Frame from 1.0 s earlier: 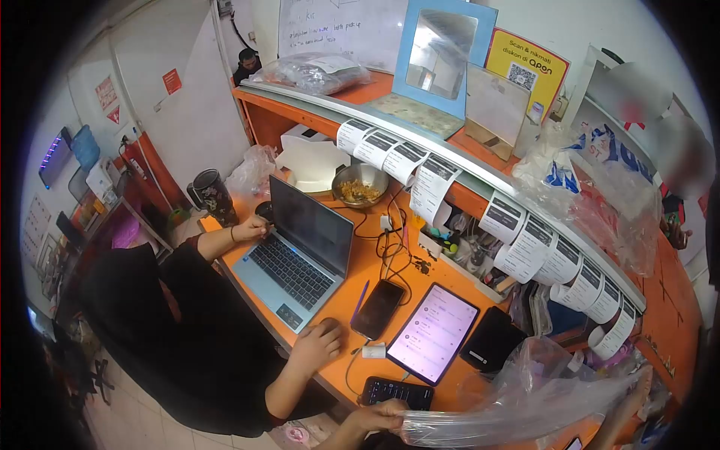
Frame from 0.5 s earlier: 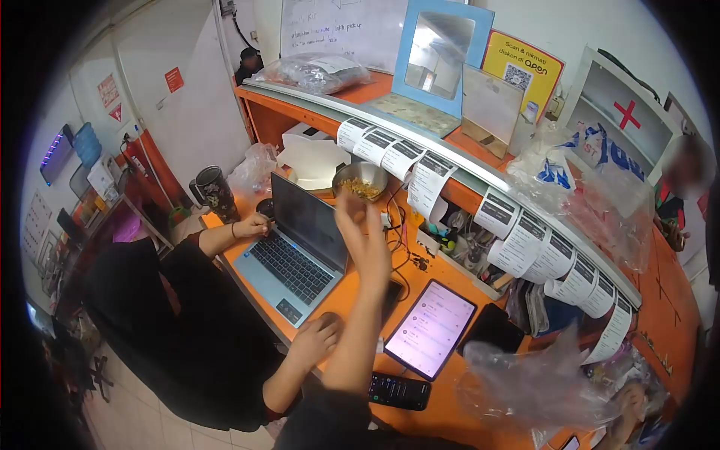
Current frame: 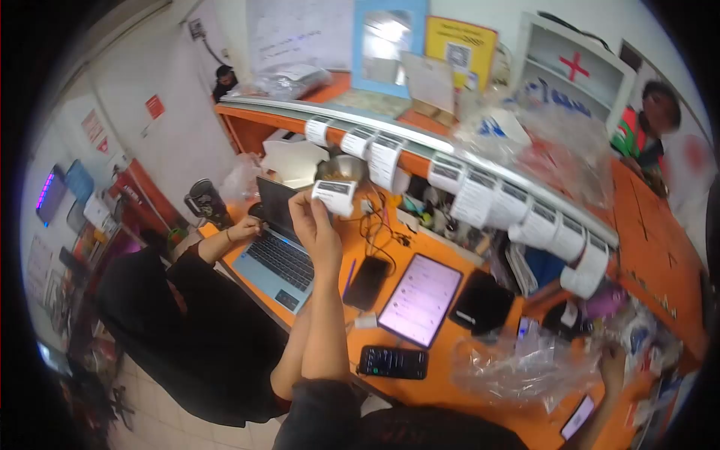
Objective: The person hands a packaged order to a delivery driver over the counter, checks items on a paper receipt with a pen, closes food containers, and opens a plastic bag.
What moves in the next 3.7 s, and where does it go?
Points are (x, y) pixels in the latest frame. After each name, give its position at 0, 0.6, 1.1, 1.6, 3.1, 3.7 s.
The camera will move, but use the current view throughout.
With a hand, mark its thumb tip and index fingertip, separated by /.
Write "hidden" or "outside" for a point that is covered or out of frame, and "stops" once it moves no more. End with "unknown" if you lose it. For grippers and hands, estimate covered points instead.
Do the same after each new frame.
white paper receipt: (334, 197) (527, 392) (561, 393) (544, 370) (658, 212) hidden
left hand: (314, 199)/(315, 198) (518, 402)/(518, 392) (538, 377)/(540, 377) (559, 378)/(557, 375) (473, 358)/(461, 340) (459, 378)/(453, 369)
right hand: (602, 349)/(606, 342) (534, 389)/(534, 387) (575, 399)/(572, 391) (548, 401)/(548, 395) (661, 215)/(656, 215) (669, 259)/(664, 249)

